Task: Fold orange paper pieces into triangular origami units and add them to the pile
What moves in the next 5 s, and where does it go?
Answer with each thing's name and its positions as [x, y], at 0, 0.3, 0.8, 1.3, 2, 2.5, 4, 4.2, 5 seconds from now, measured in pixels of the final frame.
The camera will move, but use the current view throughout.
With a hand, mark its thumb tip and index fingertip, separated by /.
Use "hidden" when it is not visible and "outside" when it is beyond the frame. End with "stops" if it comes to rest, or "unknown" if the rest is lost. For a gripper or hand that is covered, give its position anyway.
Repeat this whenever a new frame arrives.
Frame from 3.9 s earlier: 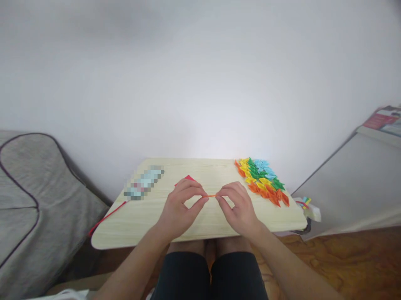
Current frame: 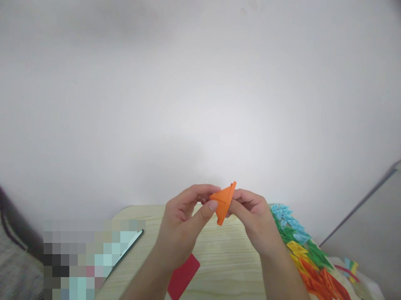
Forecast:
orange origami paper: [224, 202] [228, 213] [231, 215] [228, 218] [229, 220] [220, 210] [219, 212] [217, 212] [221, 198]
left hand: [217, 202]/[220, 192] [219, 214]/[221, 199] [222, 220]/[225, 204] [217, 212]/[224, 201] [217, 211]/[222, 207] [212, 203]/[214, 203] [215, 206]/[218, 211] [215, 202]/[216, 209] [212, 198]/[210, 212]
right hand: [224, 201]/[219, 204] [222, 209]/[218, 212] [213, 217]/[220, 202] [223, 206]/[224, 202] [221, 209]/[224, 208] [224, 209]/[219, 200] [223, 210]/[223, 209] [222, 208]/[224, 211] [223, 207]/[224, 195]

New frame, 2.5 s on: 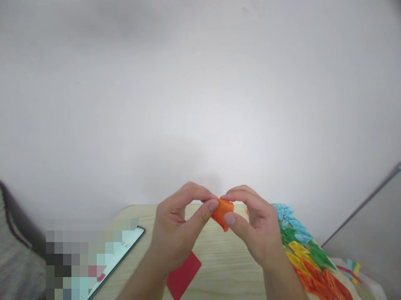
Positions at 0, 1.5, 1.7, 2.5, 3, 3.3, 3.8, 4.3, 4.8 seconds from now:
orange origami paper: [223, 212] [222, 214] [219, 213] [224, 199] [223, 199] [226, 198] [224, 200] [222, 208] [220, 214]
left hand: [215, 204]/[216, 204] [218, 207]/[221, 213] [218, 204]/[219, 211] [215, 199]/[213, 213] [216, 202]/[219, 191] [219, 209]/[225, 212] [218, 204]/[222, 199] [220, 203]/[220, 204] [217, 205]/[217, 209]
right hand: [227, 211]/[222, 202] [226, 212]/[226, 210] [225, 209]/[227, 212] [226, 208]/[227, 196] [227, 209]/[228, 189] [228, 209]/[229, 189] [229, 202]/[227, 198] [226, 205]/[225, 205] [225, 208]/[225, 210]

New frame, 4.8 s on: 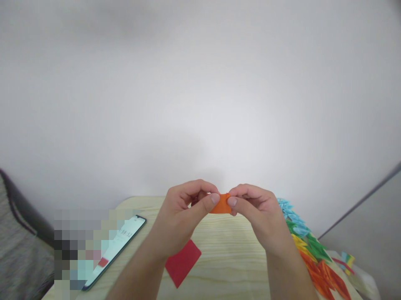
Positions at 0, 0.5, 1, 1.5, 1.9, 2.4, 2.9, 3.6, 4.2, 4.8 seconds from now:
orange origami paper: [222, 204] [220, 206] [221, 210] [226, 197] [228, 196] [223, 195] [226, 207] outside outside outside
left hand: [219, 195]/[219, 200] [220, 192]/[219, 202] [222, 195]/[218, 203] [222, 196]/[221, 199] [221, 197]/[224, 196] [216, 197]/[216, 191] [220, 214]/[220, 205] outside outside outside
right hand: [227, 199]/[227, 201] [228, 198]/[227, 203] [228, 203]/[227, 207] [224, 199]/[226, 190] [229, 198]/[229, 199] [233, 197]/[232, 191] [237, 212]/[237, 205] outside outside outside

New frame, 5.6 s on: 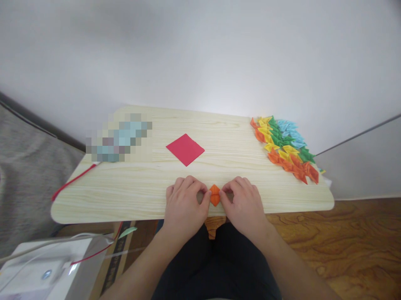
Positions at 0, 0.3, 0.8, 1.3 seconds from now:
left hand: [208, 192]/[206, 195] [208, 192]/[205, 195] [206, 193]/[213, 188] [207, 195]/[214, 190]
right hand: [222, 191]/[224, 195] [222, 191]/[224, 193] [225, 193]/[222, 194] [226, 203]/[214, 197]

